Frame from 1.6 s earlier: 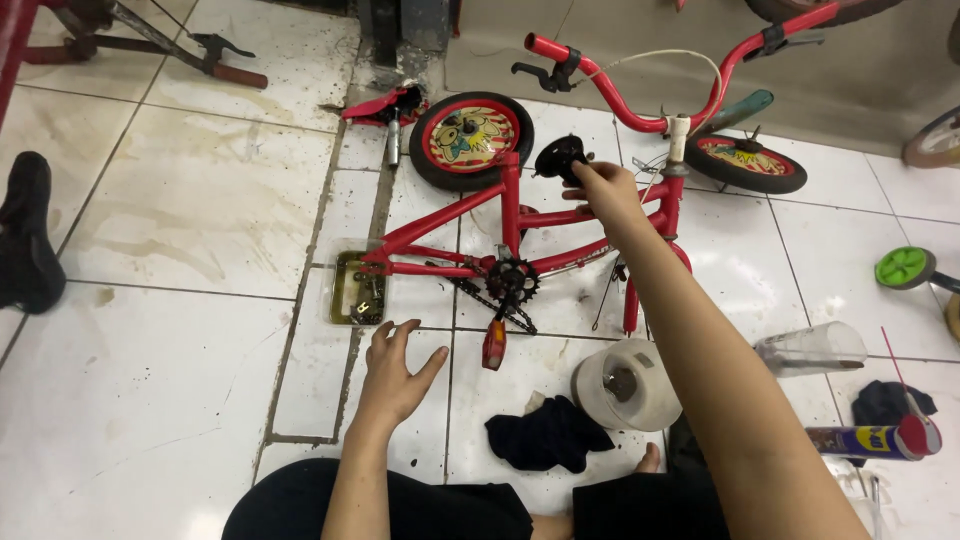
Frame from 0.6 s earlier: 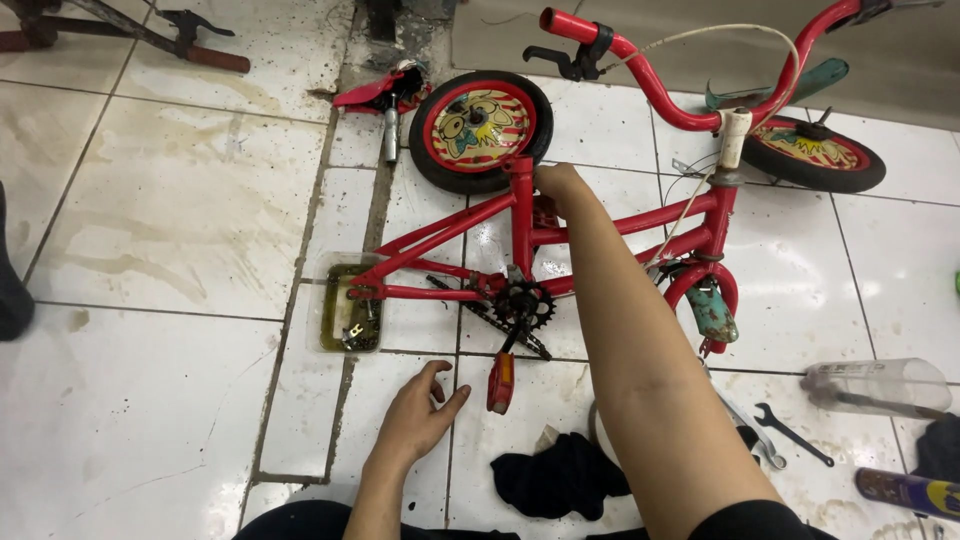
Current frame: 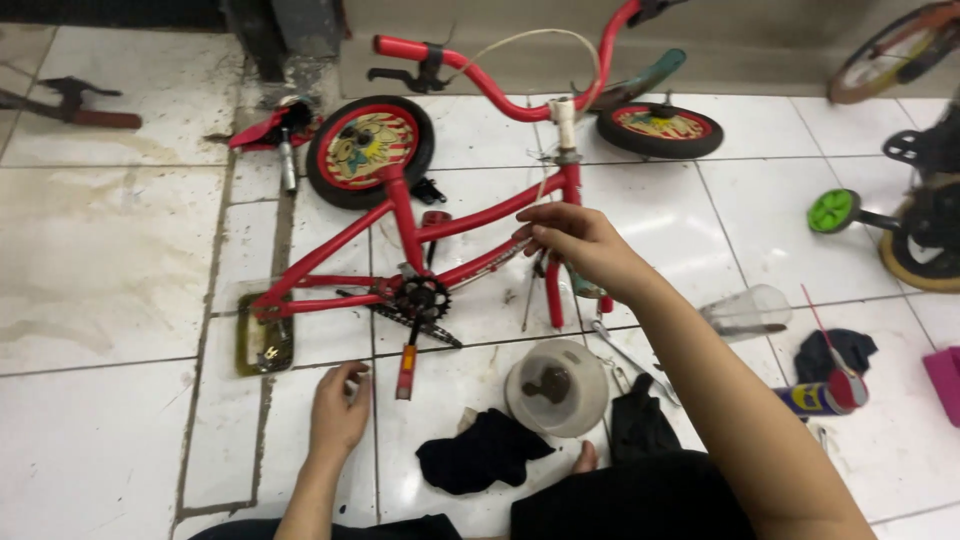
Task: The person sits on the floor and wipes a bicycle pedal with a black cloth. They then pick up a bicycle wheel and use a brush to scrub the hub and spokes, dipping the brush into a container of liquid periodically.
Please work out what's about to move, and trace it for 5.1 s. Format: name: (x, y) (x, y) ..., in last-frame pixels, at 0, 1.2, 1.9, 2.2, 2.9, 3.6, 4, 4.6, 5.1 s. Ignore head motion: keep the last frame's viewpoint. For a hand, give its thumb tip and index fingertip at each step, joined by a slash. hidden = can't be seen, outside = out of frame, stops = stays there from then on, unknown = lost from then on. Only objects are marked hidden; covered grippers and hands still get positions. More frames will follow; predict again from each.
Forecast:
small bicycle wheel with sprocket: (658, 131) (664, 142) (654, 164) (658, 178) (741, 181) (494, 464) (343, 494) (208, 534) (324, 479)
black cloth: (480, 453) (481, 456) (464, 421) (468, 415) (493, 413) hidden hidden (470, 411) (498, 462)
left hand: (366, 383)/(366, 372) (477, 470)/(474, 457) (463, 438)/(458, 430) (464, 436)/(456, 424) (486, 435)/(483, 411) (293, 453)/(387, 419) (252, 527)/(239, 483) (228, 539)/(171, 530) (335, 476)/(306, 468)
right hand: (539, 233)/(519, 219) (631, 175)/(662, 142) (658, 189)/(705, 197) (670, 197)/(662, 203) (759, 210)/(761, 206) (617, 531)/(596, 473) (473, 491)/(466, 443) (455, 461)/(443, 420) (501, 472)/(499, 465)

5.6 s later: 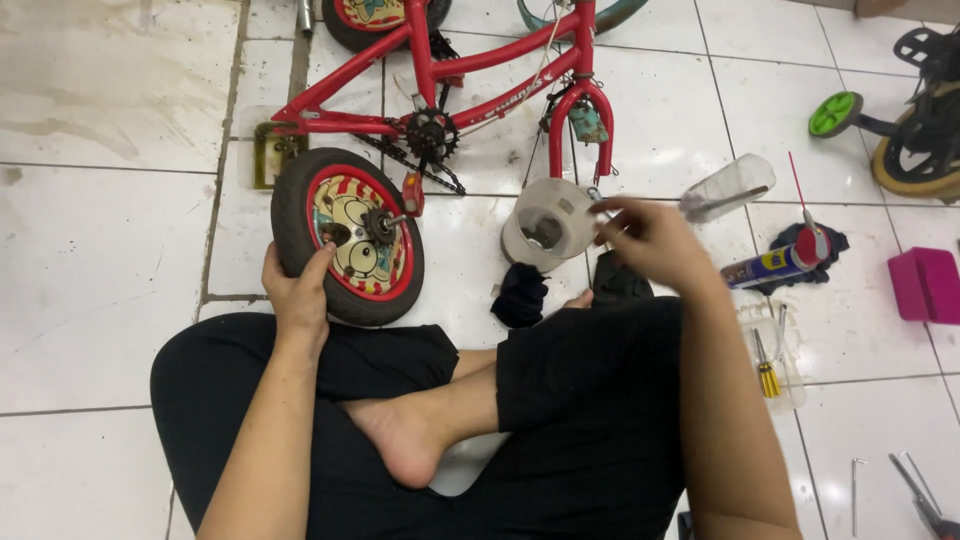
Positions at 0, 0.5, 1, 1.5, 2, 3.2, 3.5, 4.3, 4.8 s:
small bicycle wheel with sprocket: (350, 235) (354, 227) (355, 224) (334, 219) (320, 220) (331, 218) stops
clear plastic cup: (727, 187) (732, 180) (723, 139) (478, 225) (460, 247) stops
wooden-handled brush: (730, 201) (737, 197) (734, 155) (484, 245) (472, 252) (468, 238) (477, 243) (483, 237) (480, 223)
left hand: (340, 243)/(314, 236) (327, 241)/(311, 215) (323, 241)/(309, 211) (321, 224)/(300, 212) (298, 226)/(280, 215) (301, 227)/(286, 212) (304, 222)/(293, 202) (306, 212)/(297, 213) (309, 202)/(299, 217)
right hand: (606, 230)/(595, 212) (717, 203)/(776, 181) (722, 155)/(735, 156) (503, 254)/(505, 241) (480, 276)/(469, 256) (495, 265)/(493, 250) (492, 238)/(489, 220) (488, 242)/(486, 232) (489, 215)/(488, 208)

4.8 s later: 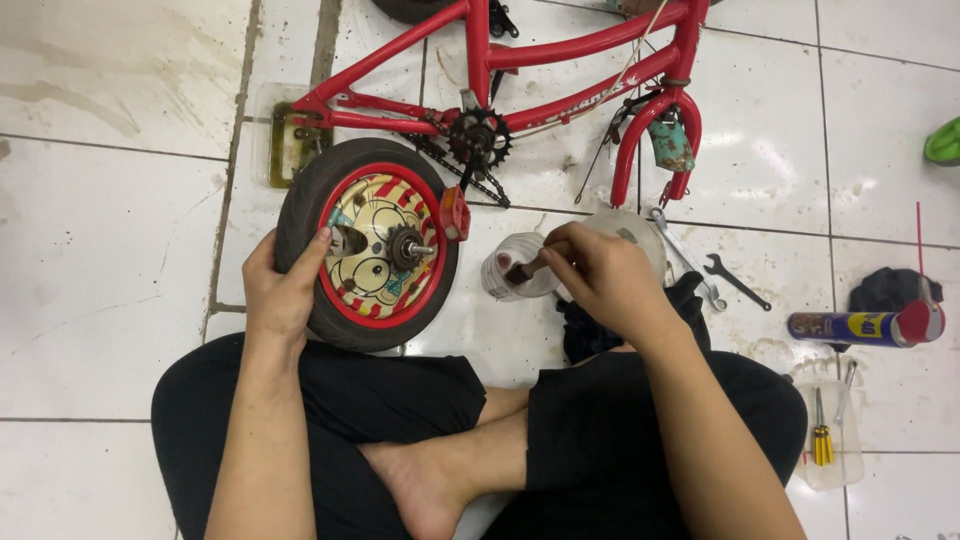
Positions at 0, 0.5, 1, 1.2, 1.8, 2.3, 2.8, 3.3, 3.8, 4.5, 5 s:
wooden-handled brush: (537, 262) (563, 244) (558, 259) (553, 262) (571, 250) (516, 245) (464, 247) (464, 249) (463, 262) stops
left hand: (339, 227)/(326, 241) (292, 211)/(312, 237) (321, 220)/(320, 236) (323, 219)/(321, 237) (337, 229)/(324, 250) (335, 232)/(325, 259) (349, 236)/(333, 254) (352, 238)/(336, 253) stops
right hand: (550, 257)/(549, 246) (570, 236)/(572, 232) (572, 244)/(571, 244) (567, 249)/(565, 248) (583, 224)/(586, 227) (561, 236)/(543, 240) (498, 240)/(481, 241) (487, 243)/(479, 241) (484, 257)/(473, 256) (482, 255)/(471, 253) (493, 253)/(479, 254)

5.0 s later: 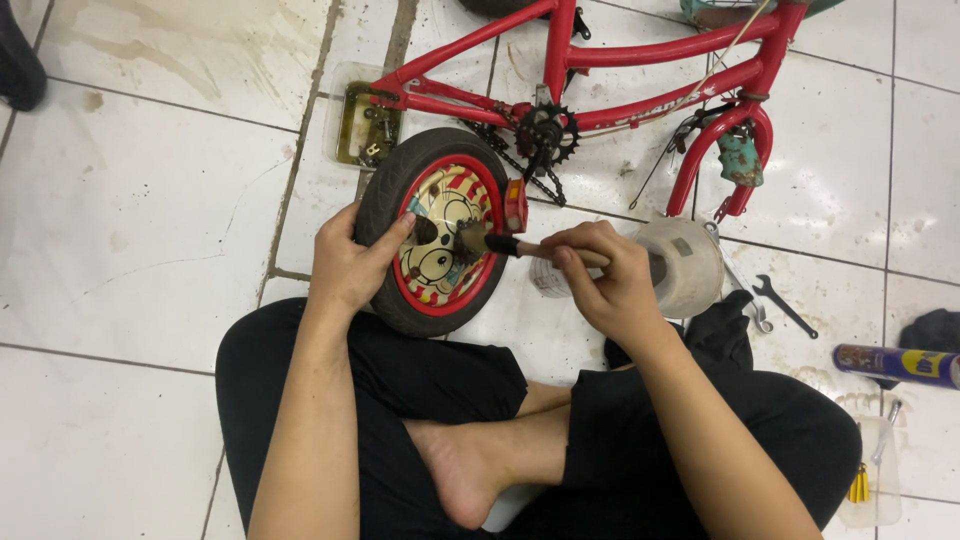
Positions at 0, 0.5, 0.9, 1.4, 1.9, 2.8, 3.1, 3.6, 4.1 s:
wooden-handled brush: (530, 249) (532, 244) (516, 262) (517, 274) (516, 271) (515, 265) (517, 266) (523, 266) (523, 284)
right hand: (559, 244)/(545, 244) (542, 251)/(538, 245) (521, 273)/(519, 265) (528, 274)/(523, 274) (527, 273)/(522, 273) (528, 275)/(521, 269) (529, 273)/(525, 270) (537, 269)/(530, 266) (532, 275)/(528, 280)

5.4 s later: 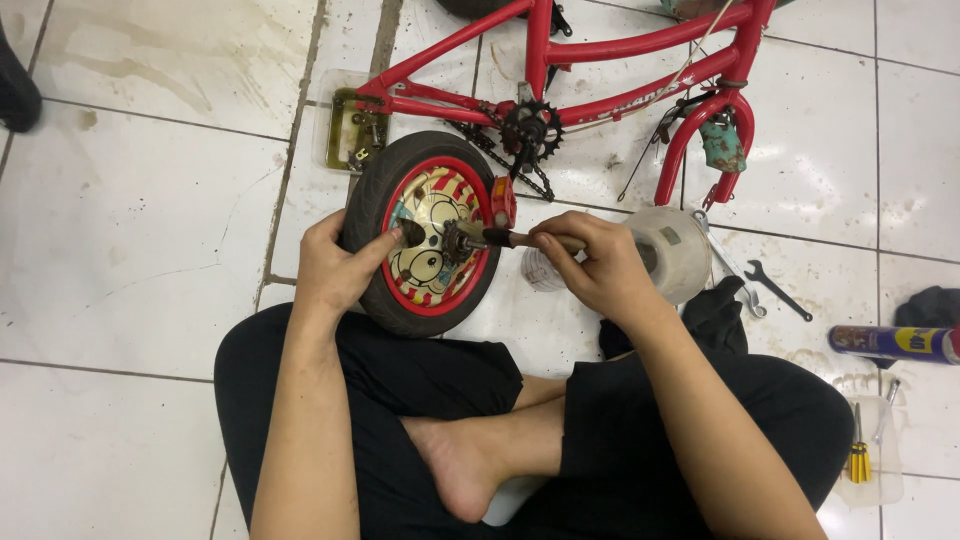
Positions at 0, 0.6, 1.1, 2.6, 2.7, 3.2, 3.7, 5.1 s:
wooden-handled brush: (519, 239) (529, 252) (512, 252) (523, 248) (522, 250) (523, 249) (540, 254) (515, 232)
left hand: (407, 235)/(384, 236) (406, 233)/(384, 235) (389, 216)/(373, 236) (393, 216)/(376, 236) (394, 217)/(377, 238) (395, 217)/(378, 237) (400, 224)/(379, 239) (406, 225)/(383, 234)
right hand: (540, 234)/(533, 232) (543, 240)/(537, 244) (535, 249)/(524, 247) (536, 243)/(531, 241) (538, 243)/(531, 241) (535, 244)/(531, 242) (564, 231)/(554, 241) (535, 225)/(528, 223)

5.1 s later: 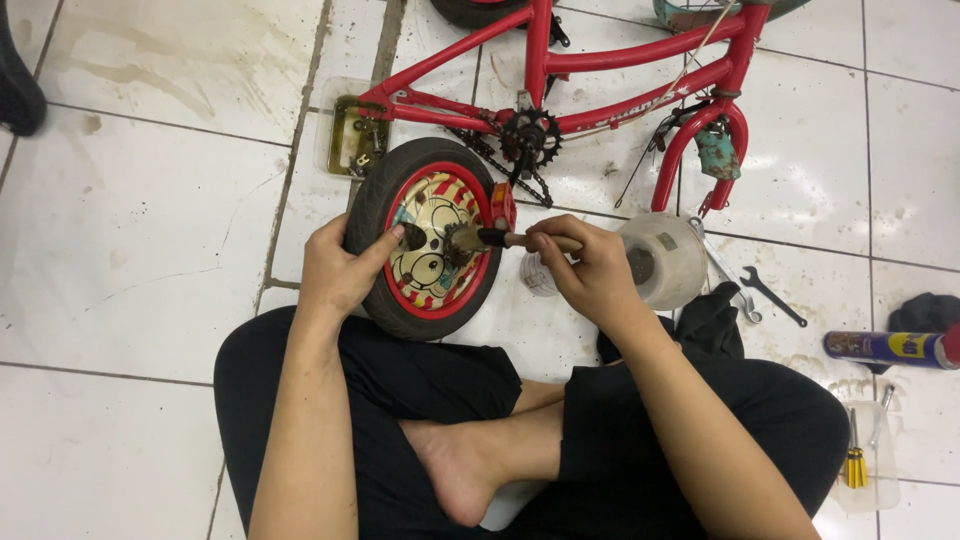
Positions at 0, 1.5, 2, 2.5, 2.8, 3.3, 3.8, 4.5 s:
wooden-handled brush: (516, 240) (520, 236) (526, 233) (522, 242) (525, 242) (543, 224) (535, 229) (523, 243)
left hand: (408, 233)/(385, 242) (408, 231)/(383, 243) (409, 232)/(384, 244) (400, 218)/(382, 241) (400, 211)/(386, 242) (391, 210)/(386, 238) (399, 210)/(386, 236) (400, 210)/(389, 239)
right hand: (536, 233)/(528, 232) (544, 234)/(532, 230) (539, 231)/(532, 227) (547, 232)/(534, 235) (549, 231)/(539, 232) (555, 224)/(547, 222) (548, 228)/(545, 225) (538, 248)/(530, 244)

